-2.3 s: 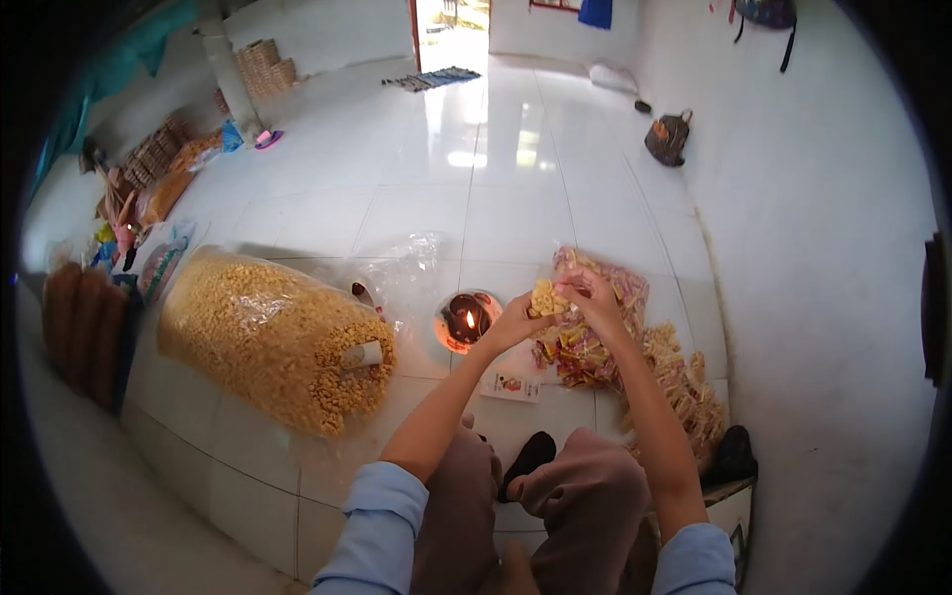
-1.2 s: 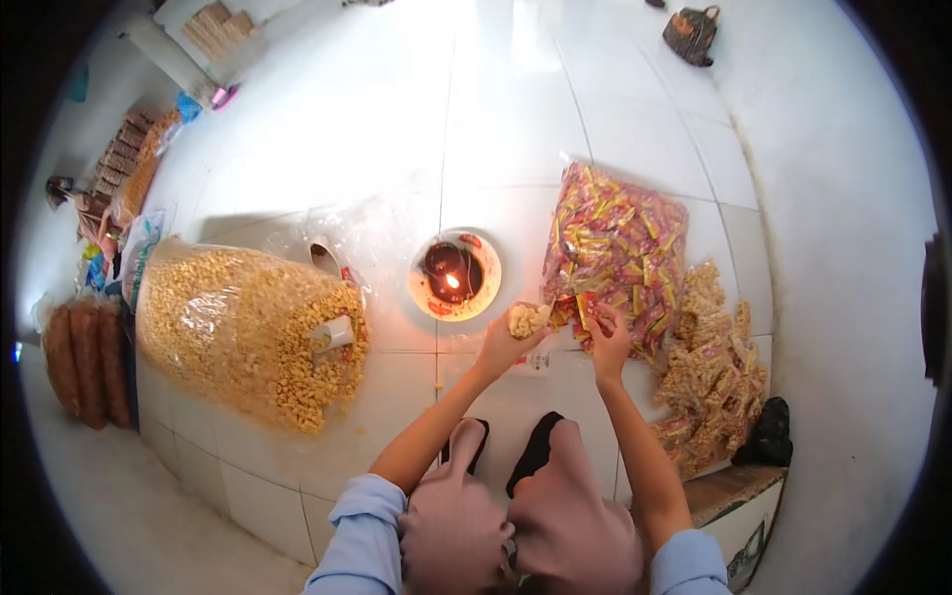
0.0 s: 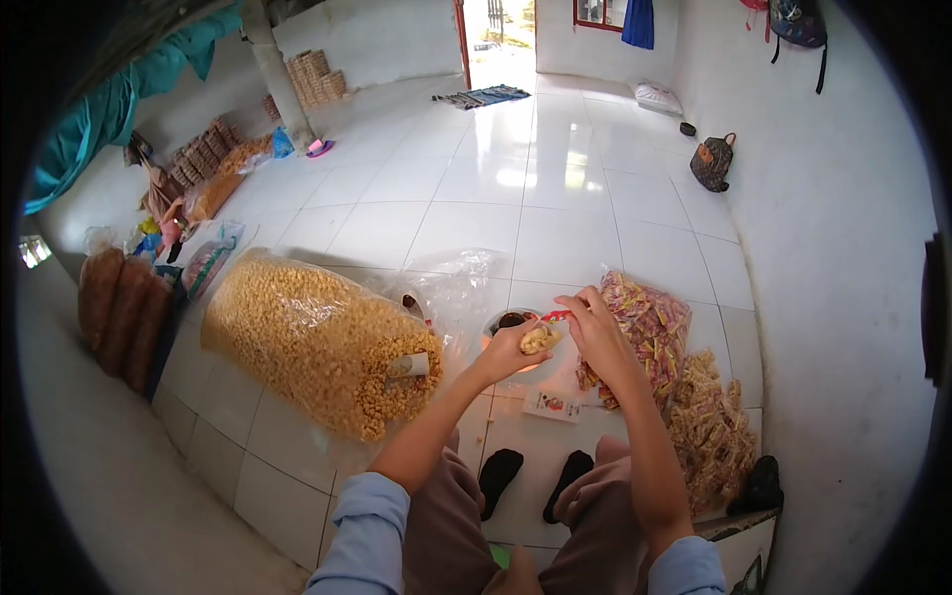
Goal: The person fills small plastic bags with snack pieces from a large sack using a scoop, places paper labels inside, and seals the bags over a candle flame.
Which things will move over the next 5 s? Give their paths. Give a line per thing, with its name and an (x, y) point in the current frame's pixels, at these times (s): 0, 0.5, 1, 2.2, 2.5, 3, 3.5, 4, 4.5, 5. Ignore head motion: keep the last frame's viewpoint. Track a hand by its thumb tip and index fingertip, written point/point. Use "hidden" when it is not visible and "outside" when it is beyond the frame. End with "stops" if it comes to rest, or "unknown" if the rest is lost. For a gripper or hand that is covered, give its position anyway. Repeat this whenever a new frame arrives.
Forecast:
small clear snack bag: (537, 339) (541, 351) (544, 358) (531, 342) (532, 319) (530, 328) (536, 330) (536, 327) (543, 331) (539, 320)
red and yellow label: (556, 315) (544, 335) hidden hidden hidden hidden hidden hidden hidden hidden
left hand: (551, 357)/(546, 331) (554, 369)/(551, 343) (558, 377)/(560, 346) (542, 327)/(545, 319) (537, 306)/(538, 291) (527, 296)/(537, 290) (528, 292)/(536, 292) (529, 298)/(534, 288) (544, 310)/(541, 289) (524, 294)/(527, 294)
right hand: (568, 321)/(565, 306) (558, 332)/(560, 328) (559, 340)/(555, 333) (561, 313)/(563, 295) (527, 347)/(534, 321) (527, 335)/(535, 319) (532, 332)/(538, 311) (539, 316)/(541, 307) (555, 311)/(560, 295) (530, 344)/(544, 307)

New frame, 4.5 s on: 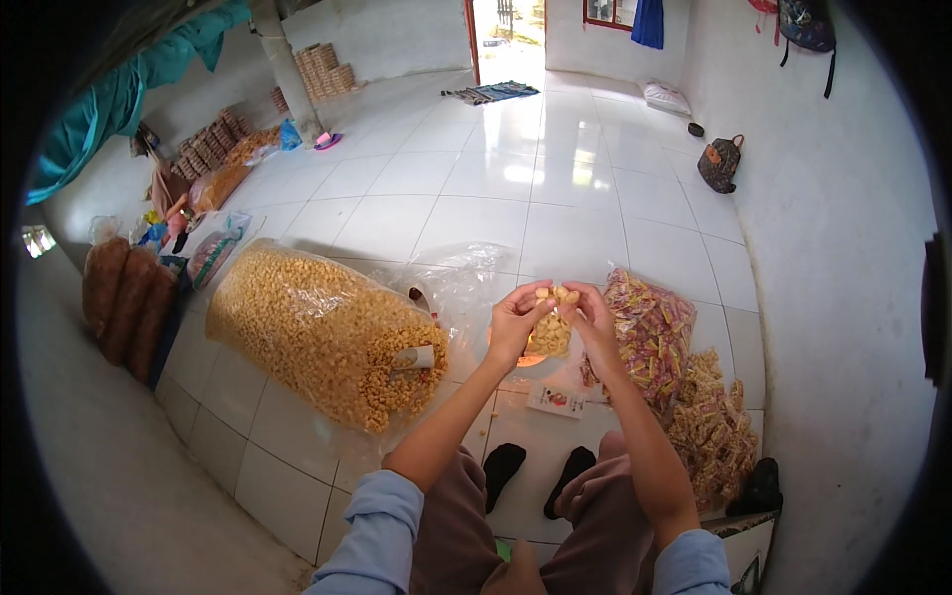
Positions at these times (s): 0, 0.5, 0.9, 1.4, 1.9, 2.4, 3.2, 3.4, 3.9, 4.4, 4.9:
small clear snack bag: (550, 324) (546, 313) (544, 310) (554, 325) (560, 329) (565, 328) (519, 329) (496, 325) (471, 344) (473, 349) (403, 393)
white plastic scoop: (414, 357) (414, 357) (414, 357) (414, 357) (414, 357) (414, 357) (414, 357) (414, 357) (414, 357) (414, 357) (394, 362)
left hand: (552, 303)/(549, 283) (532, 286)/(535, 287) (534, 284)/(534, 287) (547, 296)/(550, 293) (556, 298)/(557, 299) (565, 305)/(564, 292) (527, 317)/(521, 296) (504, 330)/(498, 309) (482, 344)/(483, 327) (481, 354)/(485, 341) (408, 391)/(400, 388)
right hand: (563, 304)/(568, 289) (537, 336)/(552, 301) (532, 337)/(545, 305) (565, 294)/(566, 290) (569, 294)/(574, 293) (571, 294)/(579, 297) (537, 295)/(539, 294) (522, 287)/(528, 275) (477, 316)/(481, 312) (474, 317)/(476, 313) (396, 357)/(397, 352)

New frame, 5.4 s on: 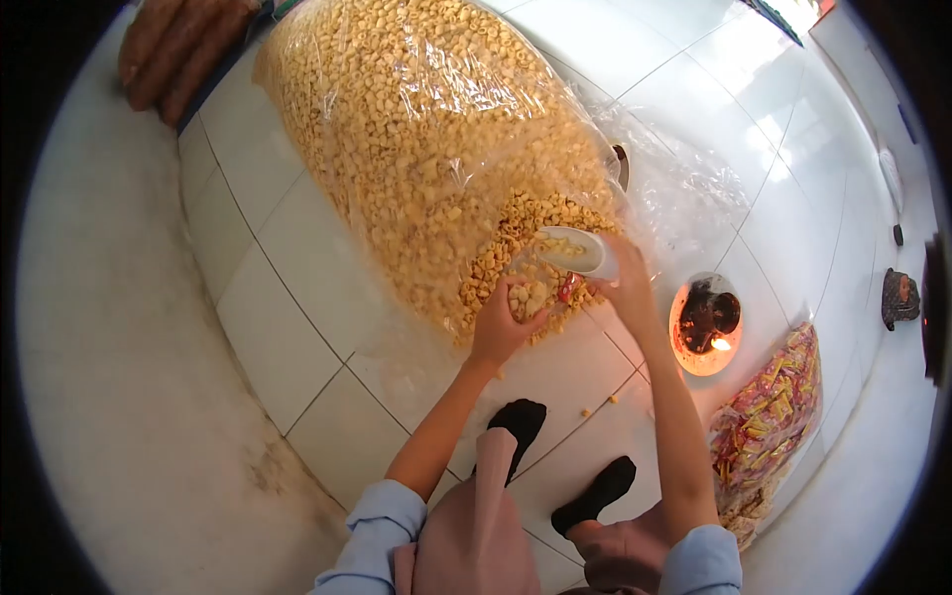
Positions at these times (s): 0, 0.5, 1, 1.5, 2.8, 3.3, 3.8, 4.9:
small clear snack bag: (527, 299) (531, 288) (533, 281) (711, 396) (781, 569) (822, 543) (799, 578) (806, 579)
white plastic scoop: (574, 251) (595, 247) (557, 257) hidden hidden hidden hidden hidden
left hand: (546, 308)/(520, 280) (549, 305)/(524, 271) (536, 293)/(524, 266) (732, 357)/(726, 316) (846, 530)/(840, 515) (848, 525)/(841, 512) (856, 544)/(873, 506) unknown
right hand: (600, 283)/(611, 231) (624, 275)/(628, 219) (549, 288)/(561, 249) (767, 371)/(772, 360) (837, 544)/(846, 526) (813, 539)/(843, 545) unknown

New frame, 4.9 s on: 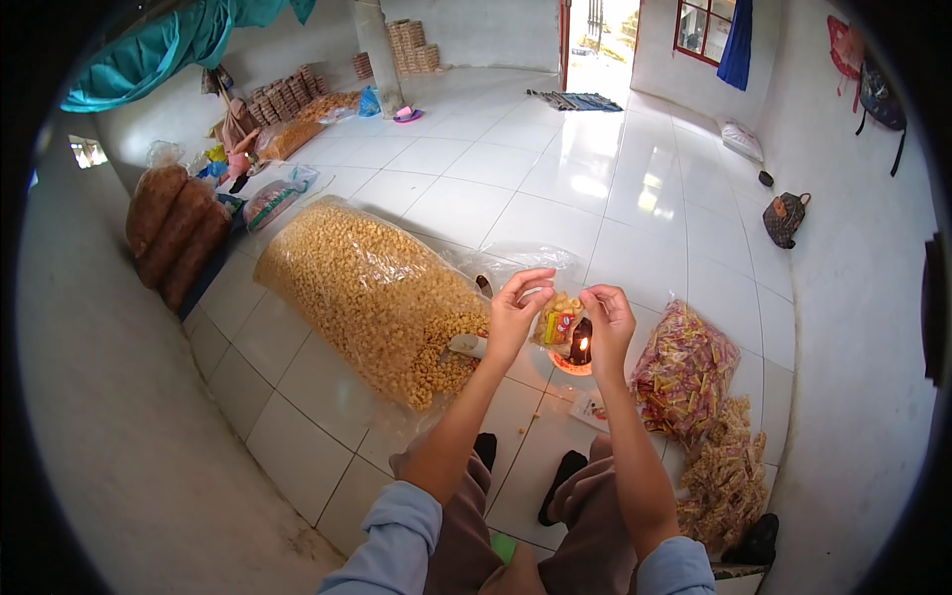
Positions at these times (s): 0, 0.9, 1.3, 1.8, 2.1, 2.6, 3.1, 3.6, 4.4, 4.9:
small clear snack bag: (558, 321) (565, 322) (561, 314) (572, 323) (570, 318) (562, 315) (570, 321) (577, 347) (578, 383) (576, 388)
red and yellow label: (558, 327) (565, 329) (559, 323) (572, 332) (570, 327) (562, 324) (570, 328) (577, 348) (579, 384) (576, 389)
left hand: (546, 285)/(547, 277) (543, 283)/(544, 278) (549, 289)/(547, 281) (558, 290)/(536, 262) (549, 289)/(531, 264) (546, 289)/(548, 279) (549, 300)/(549, 290) (567, 304)/(569, 300) (568, 358)/(570, 361) (569, 367)/(568, 370)
right hand: (584, 294)/(588, 292) (600, 291)/(599, 288) (586, 297)/(582, 288) (591, 294)/(593, 288) (595, 292)/(597, 289) (588, 298)/(590, 287) (589, 302)/(594, 300) (591, 302)/(596, 300) (585, 357)/(582, 358) (585, 368)/(582, 371)

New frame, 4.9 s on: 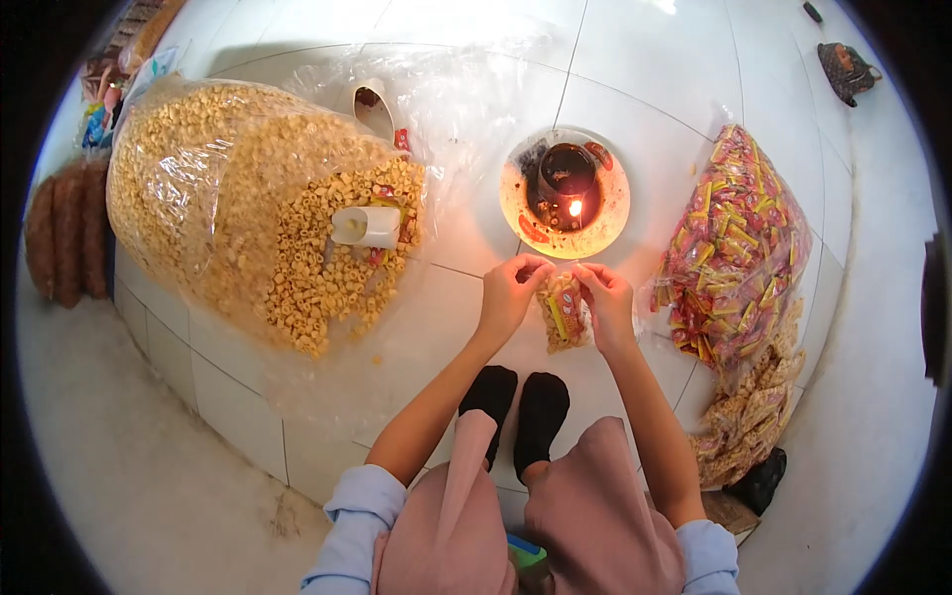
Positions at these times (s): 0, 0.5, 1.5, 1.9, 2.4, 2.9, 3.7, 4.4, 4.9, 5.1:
small clear snack bag: (564, 309) (583, 284) (585, 261) (592, 256) (594, 254) (561, 290) (536, 295) (586, 314) (590, 299) (587, 297)
red and yellow label: (564, 311) (585, 285) (591, 264) (597, 259) (600, 257) hidden hidden (587, 321) (591, 304) (588, 302)
left hand: (550, 268)/(548, 267) (549, 255)/(542, 252) (544, 236)/(544, 238) (551, 229)/(552, 230) (553, 227)/(553, 231) (537, 281)/(537, 275) (519, 294)/(518, 286) (566, 272)/(566, 269) (571, 259)/(573, 255) (566, 249)/(564, 244)
right hand: (582, 267)/(575, 267) (583, 238)/(580, 243) (589, 222)/(584, 226) (599, 214)/(596, 215) (601, 212)/(597, 213) (584, 278)/(584, 258) (613, 268)/(611, 256) (606, 288)/(603, 283) (615, 261)/(610, 259) (611, 259)/(608, 258)

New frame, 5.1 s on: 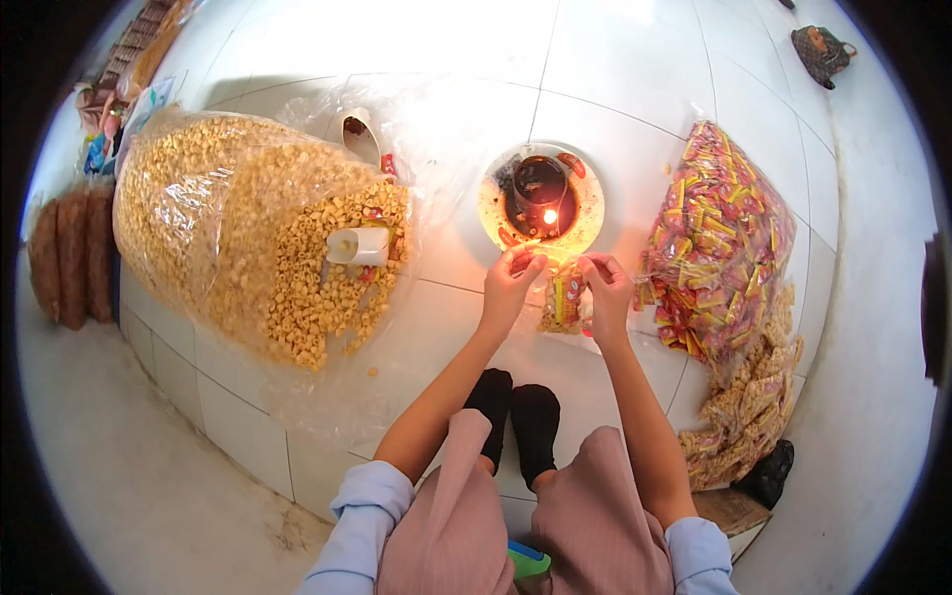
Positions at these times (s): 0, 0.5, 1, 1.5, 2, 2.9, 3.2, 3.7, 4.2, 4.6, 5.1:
small clear snack bag: (564, 297) (564, 295) (567, 283) (563, 277) (560, 271) (542, 266) (565, 276) (633, 452) outside outside outside
red and yellow label: (565, 302) (566, 299) (568, 287) (566, 278) (561, 274) (545, 269) (567, 282) (630, 460) outside outside outside
left hand: (539, 254)/(539, 250) (542, 256)/(545, 256) (548, 242)/(553, 242) (543, 241)/(530, 238) (541, 233)/(521, 235) (519, 228)/(496, 235) (537, 242)/(520, 248) (633, 437)/(632, 394) unknown
right hand: (584, 260)/(582, 259) (583, 260)/(582, 259) (591, 252)/(589, 250) (590, 246)/(588, 246) (586, 243)/(583, 241) (566, 235)/(563, 230) (586, 244)/(584, 243) (662, 410)/(669, 402) unknown

